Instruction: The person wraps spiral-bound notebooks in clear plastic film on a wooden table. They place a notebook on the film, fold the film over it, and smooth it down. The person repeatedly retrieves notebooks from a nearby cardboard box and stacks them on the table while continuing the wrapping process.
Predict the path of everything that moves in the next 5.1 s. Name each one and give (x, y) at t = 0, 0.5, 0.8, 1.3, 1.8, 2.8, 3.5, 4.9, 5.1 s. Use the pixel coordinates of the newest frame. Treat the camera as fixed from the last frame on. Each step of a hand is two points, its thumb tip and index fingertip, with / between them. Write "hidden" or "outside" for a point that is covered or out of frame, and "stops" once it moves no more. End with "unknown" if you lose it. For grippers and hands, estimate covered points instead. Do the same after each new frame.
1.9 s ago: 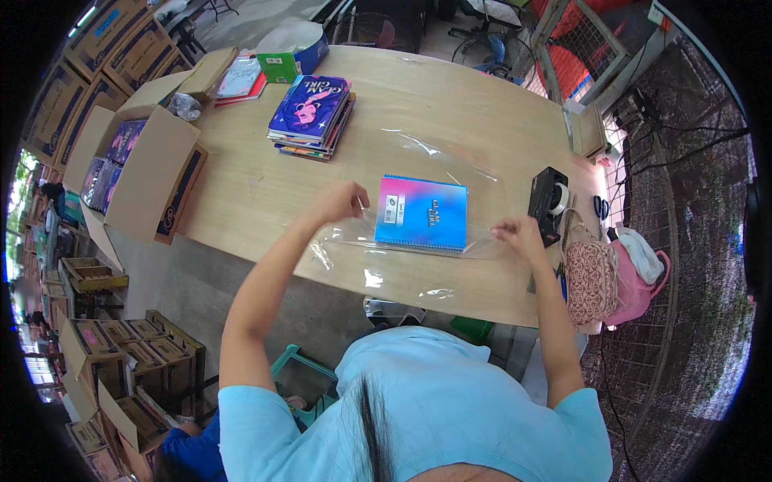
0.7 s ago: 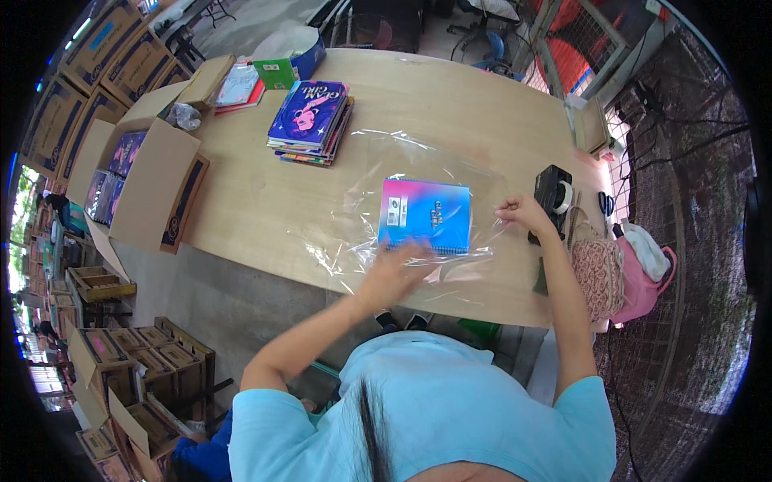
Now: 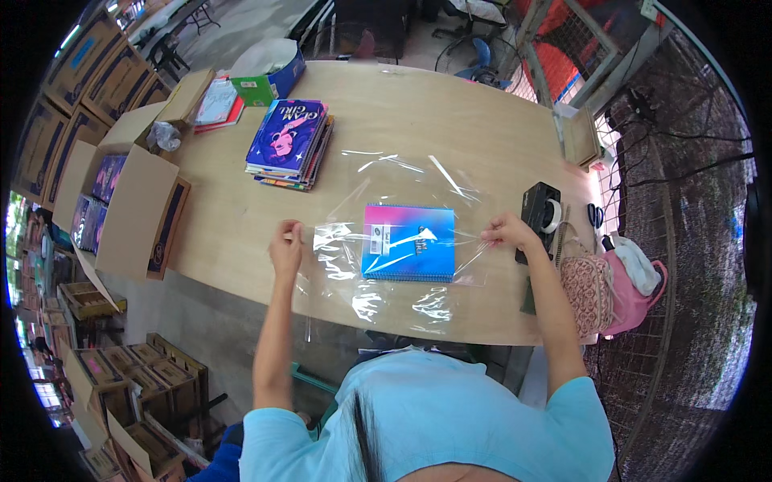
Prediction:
clear plastic film sheet: (404, 241) (408, 233) (407, 224) (407, 226) (403, 229) (412, 235) (413, 240) stops
left hand: (315, 239)/(304, 227) (432, 301)/(437, 267) (432, 300)/(437, 269) (430, 292)/(432, 260) (432, 291)/(434, 257) (421, 266)/(416, 241) (395, 274)/(405, 246) stops
right hand: (482, 236)/(486, 238) (435, 195)/(439, 196) (422, 169)/(420, 166) (426, 193)/(423, 183) (422, 234)/(416, 231) (416, 257)/(415, 251) (452, 238)/(437, 218) (423, 251)/(446, 216) (419, 256)/(453, 220)

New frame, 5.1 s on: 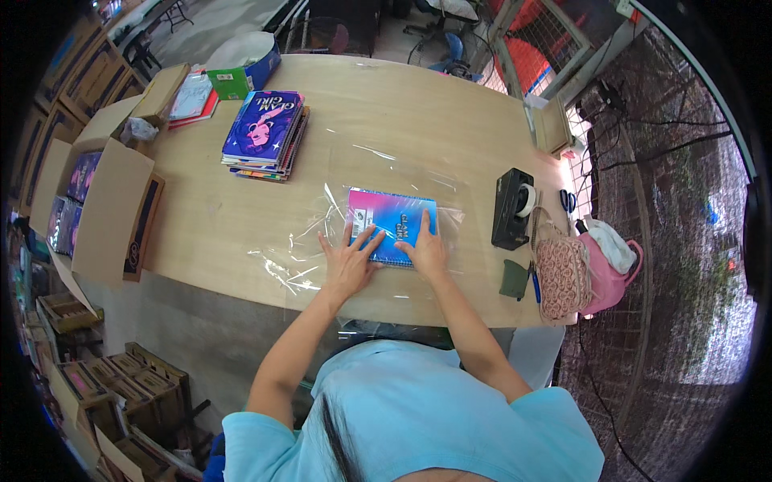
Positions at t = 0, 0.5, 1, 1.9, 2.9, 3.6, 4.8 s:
stack of spiral notebooks with blue-pink cover: (392, 228) (389, 230) (410, 237) (409, 239) (412, 242) (405, 239) (416, 238)
clear plastic film sheet: (392, 228) (389, 230) (411, 238) (410, 237) (413, 243) (406, 239) (417, 238)
left hand: (378, 262)/(382, 234) (373, 270)/(369, 265) (400, 266)/(359, 233) (387, 280)/(350, 222) (390, 288)/(395, 248) (372, 299)/(414, 252) (380, 294)/(406, 246)
right hand: (397, 244)/(429, 206) (366, 214)/(374, 182) (429, 246)/(445, 202) (459, 272)/(465, 214) (487, 207)/(472, 187) (408, 241)/(398, 215) (522, 222)/(519, 230)

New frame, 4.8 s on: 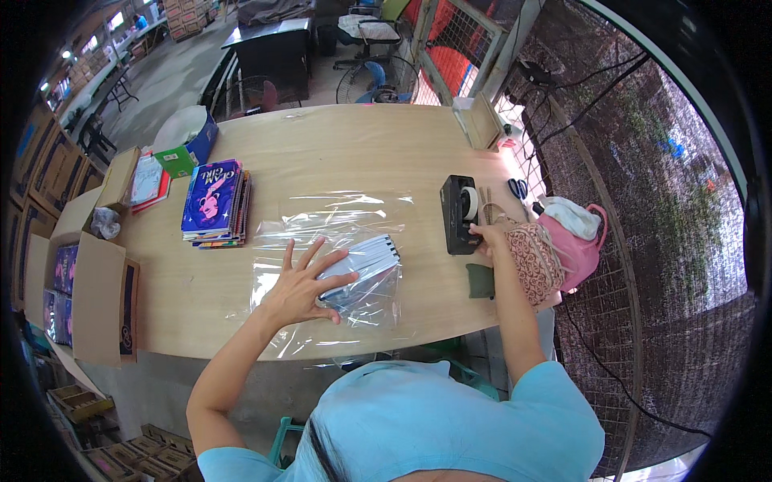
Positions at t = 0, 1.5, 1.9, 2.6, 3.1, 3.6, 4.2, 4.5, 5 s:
left hand: (343, 329)/(354, 279) (300, 200)/(274, 157) (345, 294)/(343, 283) (347, 295)/(305, 262) (359, 285)/(360, 268) (347, 291)/(316, 269) (341, 271)/(330, 260) (343, 279)/(341, 276) (347, 291)/(342, 236)
right hand: (474, 222)/(474, 230) (387, 269)/(385, 240) (407, 265)/(406, 232) (384, 282)/(383, 252) (390, 293)/(384, 250) (385, 262)/(388, 242) (373, 253)/(370, 238) (377, 267)/(370, 256) (376, 295)/(364, 294)

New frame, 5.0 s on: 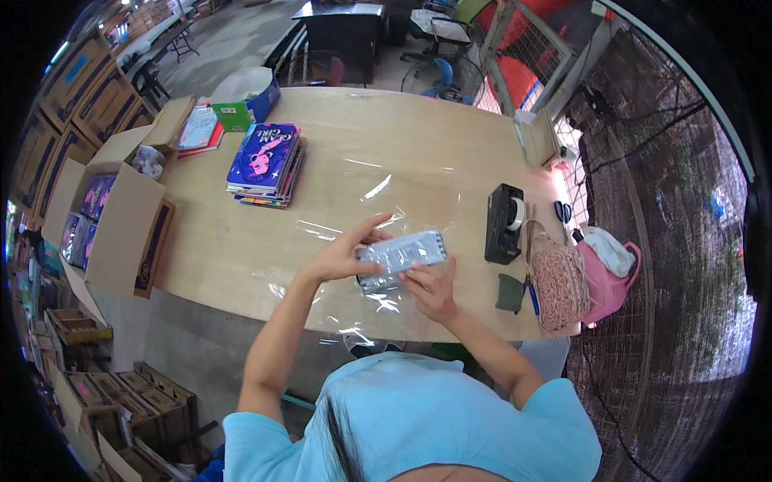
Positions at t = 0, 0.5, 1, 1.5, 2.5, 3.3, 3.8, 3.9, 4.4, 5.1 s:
stack of spiral notebooks with blue-pink cover: (401, 259) (405, 255) (404, 256) (405, 255) (401, 270) (401, 264) (403, 262) (400, 268) (402, 261) (408, 275)
clear plastic film sheet: (401, 259) (405, 255) (404, 256) (405, 255) (401, 270) (401, 264) (403, 262) (400, 268) (405, 261) (411, 274)
left hand: (384, 271)/(390, 216) (385, 271)/(394, 232) (385, 271)/(393, 232) (398, 273)/(394, 230) (360, 268)/(388, 251) (395, 286)/(353, 255) (398, 291)/(359, 258) (397, 295)/(368, 261) (390, 304)/(381, 265) (352, 311)/(388, 287)
right hand: (409, 282)/(398, 279) (512, 236)/(511, 243) (498, 267)/(494, 270) (397, 275)/(407, 285) (444, 295)/(451, 253) (421, 298)/(445, 240) (415, 314)/(410, 291) (419, 318)/(419, 290) (460, 255)/(451, 237) (456, 266)/(451, 262)

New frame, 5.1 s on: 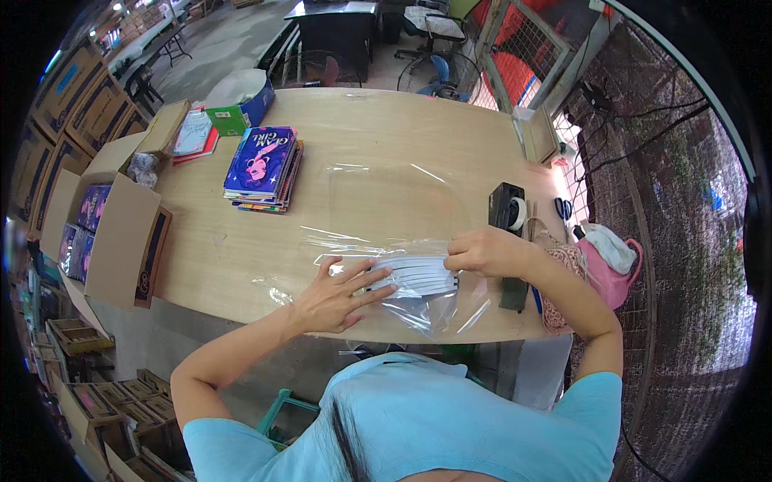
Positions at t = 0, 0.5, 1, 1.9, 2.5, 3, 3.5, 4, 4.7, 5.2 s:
left hand: (357, 317)/(393, 293) (356, 304)/(411, 288) (359, 294)/(411, 282) (364, 298)/(416, 276) (365, 300)/(416, 279) (423, 278)/(427, 244) (370, 251)/(347, 207) (391, 266)/(378, 266) (389, 271)/(391, 266) (398, 292)/(403, 251)
right hand: (461, 271)/(457, 267) (430, 272)/(429, 262) (411, 273)/(400, 231) (522, 233)/(524, 238) (490, 247)/(490, 235) (429, 257)/(445, 197) (445, 276)/(456, 250) (430, 266)/(435, 257) (412, 292)/(408, 291) (514, 242)/(518, 239)

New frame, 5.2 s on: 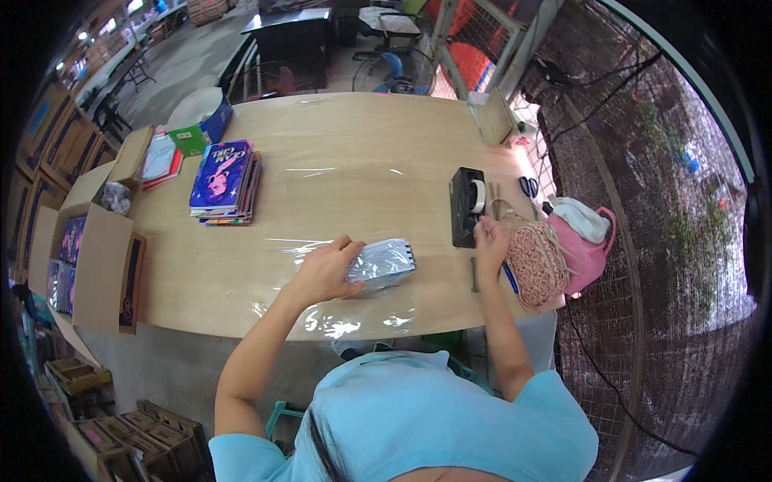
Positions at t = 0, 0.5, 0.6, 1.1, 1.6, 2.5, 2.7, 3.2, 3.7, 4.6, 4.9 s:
stack of spiral notebooks with blue-pink cover: (378, 264) (380, 261) (374, 264) (374, 264) (377, 272) (44, 234) (53, 243) (84, 241) stops
clear plastic film sheet: (378, 264) (380, 261) (374, 264) (374, 264) (377, 272) (44, 234) (53, 243) (84, 241) stops
loose stack of purple Glam Girl notebooks: (223, 178) (223, 178) (223, 178) (223, 178) (223, 178) (223, 178) (223, 178) (223, 178) (223, 178) (237, 174) (244, 174)
left hand: (361, 286)/(361, 246) (360, 281)/(364, 242) (354, 283)/(357, 243) (360, 280)/(361, 242) (375, 287)/(361, 239) (97, 340)/(84, 336) (84, 365)/(77, 365) unknown
right hand: (477, 225)/(481, 222) (482, 216)/(483, 221) (484, 220)/(486, 230) (396, 280)/(393, 290) (385, 292)/(390, 237) (57, 223)/(40, 221) (71, 235)/(55, 236) (75, 251)/(62, 246) (168, 202)/(168, 188) (251, 171)/(250, 183) (252, 171)/(254, 181)

